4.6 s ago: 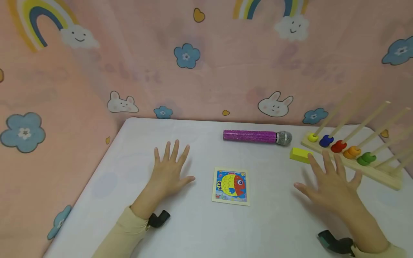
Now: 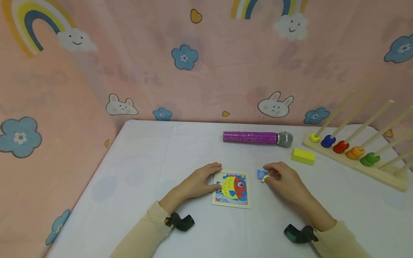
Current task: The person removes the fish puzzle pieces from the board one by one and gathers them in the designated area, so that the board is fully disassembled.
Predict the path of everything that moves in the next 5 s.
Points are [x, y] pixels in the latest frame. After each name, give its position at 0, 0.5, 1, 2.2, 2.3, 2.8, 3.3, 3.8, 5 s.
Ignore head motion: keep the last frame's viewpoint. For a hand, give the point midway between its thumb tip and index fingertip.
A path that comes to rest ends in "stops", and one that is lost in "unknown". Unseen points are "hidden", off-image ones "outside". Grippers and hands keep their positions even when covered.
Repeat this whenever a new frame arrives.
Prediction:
right hand: [269, 172] [273, 173] [275, 170] [244, 174] [240, 174] [236, 179] stops

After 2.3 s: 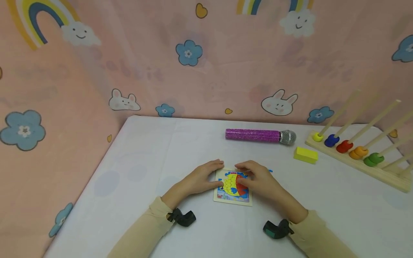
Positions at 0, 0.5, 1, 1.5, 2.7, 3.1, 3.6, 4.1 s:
yellow, red and blue edge puzzle piece: [233, 176] [233, 176] [232, 176] [233, 176] [233, 175] [233, 175] [237, 173] [266, 171]
right hand: [242, 172] [238, 176] [239, 177] [239, 175] [238, 174] [239, 173] [243, 172] [272, 169]

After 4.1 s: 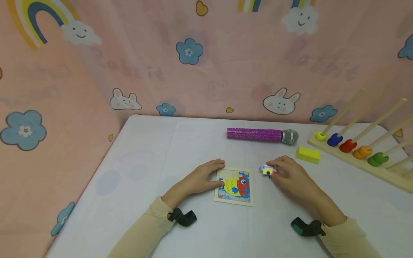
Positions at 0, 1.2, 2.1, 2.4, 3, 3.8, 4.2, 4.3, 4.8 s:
yellow, red and blue edge puzzle piece: [268, 171] [290, 175] stops
right hand: [273, 169] [296, 173] [286, 172] [278, 173] [249, 175] [248, 178] [248, 178] stops

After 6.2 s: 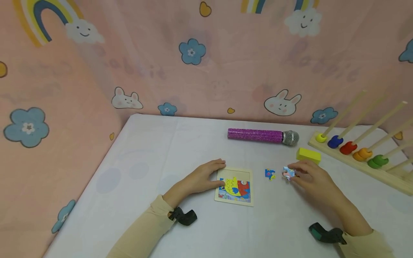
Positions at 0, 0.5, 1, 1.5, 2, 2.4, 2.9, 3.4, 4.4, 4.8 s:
blue and red fish-eye puzzle piece: [288, 173] [309, 178] stops
right hand: [294, 172] [314, 176] [315, 176] [317, 175] [312, 172] [302, 175] [278, 178] [248, 180] [229, 184] [229, 184]

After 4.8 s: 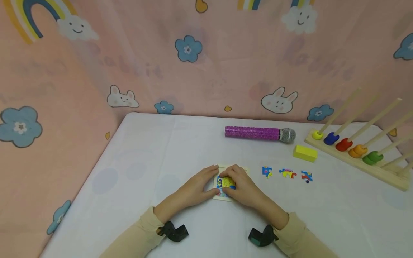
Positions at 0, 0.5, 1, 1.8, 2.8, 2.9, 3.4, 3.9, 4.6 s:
blue and yellow fish-tail puzzle piece: [223, 182] [223, 181] [223, 181] [225, 179] [269, 183] stops
right hand: [226, 182] [226, 180] [227, 181] [229, 178] [271, 182] [272, 183] [272, 186] [271, 186] [272, 182]

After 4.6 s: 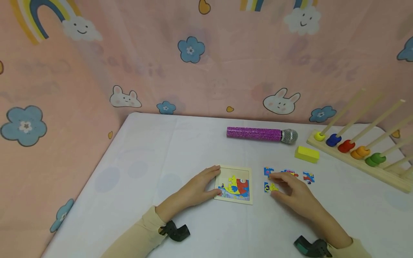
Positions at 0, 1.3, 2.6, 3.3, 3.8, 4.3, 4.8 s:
right hand: [274, 183] [236, 180] [239, 182] [239, 182] [239, 180] [240, 178] [243, 176]

